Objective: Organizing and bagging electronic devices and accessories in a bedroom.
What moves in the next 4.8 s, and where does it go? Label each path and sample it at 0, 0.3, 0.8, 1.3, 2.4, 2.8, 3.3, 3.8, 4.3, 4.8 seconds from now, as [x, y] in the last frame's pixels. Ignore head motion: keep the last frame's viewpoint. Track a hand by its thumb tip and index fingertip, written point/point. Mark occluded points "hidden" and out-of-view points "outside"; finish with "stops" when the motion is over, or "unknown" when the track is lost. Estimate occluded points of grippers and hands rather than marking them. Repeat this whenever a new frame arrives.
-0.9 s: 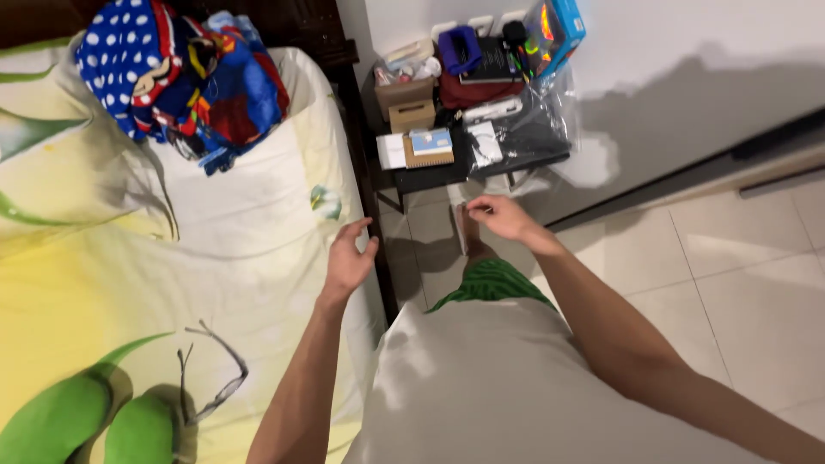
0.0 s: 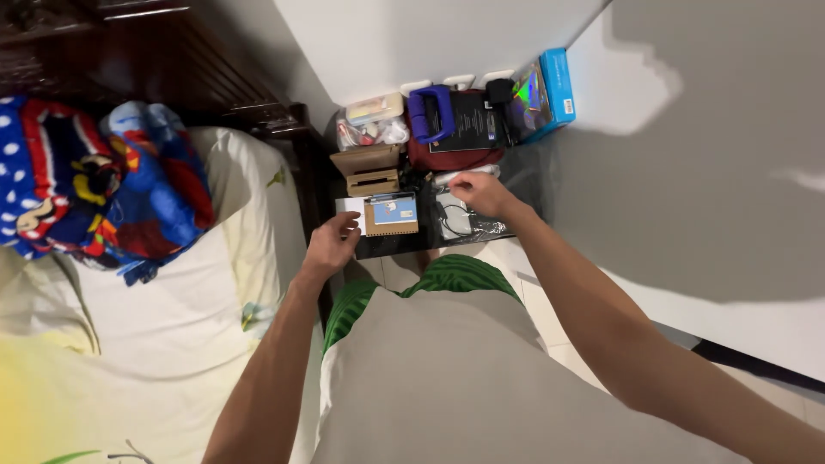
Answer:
purple plastic roller massager: [431, 113] [431, 113] [431, 113] [496, 62] [472, 78] [456, 90] [462, 92] [458, 103] [441, 100] [425, 92]
flat black box with printed text: [464, 121] [464, 121] [464, 121] [464, 121] [464, 121] [477, 90] [489, 92] [483, 101] [476, 95] [464, 80]
left hand: [356, 229]/[355, 213] [376, 163]/[375, 148] [425, 91]/[419, 76] [439, 103]/[436, 85] [444, 103]/[443, 75] [462, 104]/[422, 93] [458, 102]/[431, 100] [451, 113]/[428, 115] [429, 113]/[416, 120] [413, 109]/[402, 117]
right hand: [453, 191]/[450, 186] [482, 162]/[483, 157] [467, 87]/[477, 66] [467, 87]/[481, 61] [465, 96]/[477, 78] [470, 112]/[493, 106] [469, 120]/[494, 112] [487, 122]/[505, 117] [484, 120]/[494, 112] [475, 110]/[484, 101]

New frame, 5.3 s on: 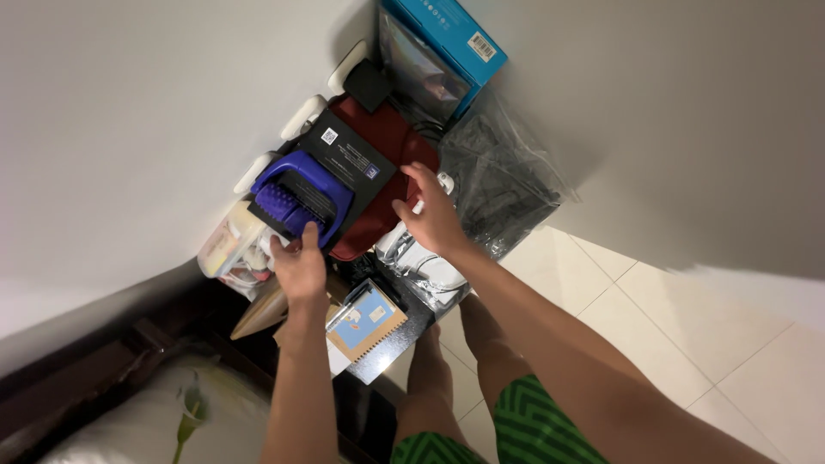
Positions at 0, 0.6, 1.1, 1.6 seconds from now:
purple plastic roller massager: [300, 197] [254, 271] stops
flat black box with printed text: [335, 166] [304, 256] stops
left hand: [313, 225]/[282, 230] [322, 449]/[275, 415] outside outside
right hand: [395, 206]/[404, 167] [403, 331]/[399, 297] outside outside

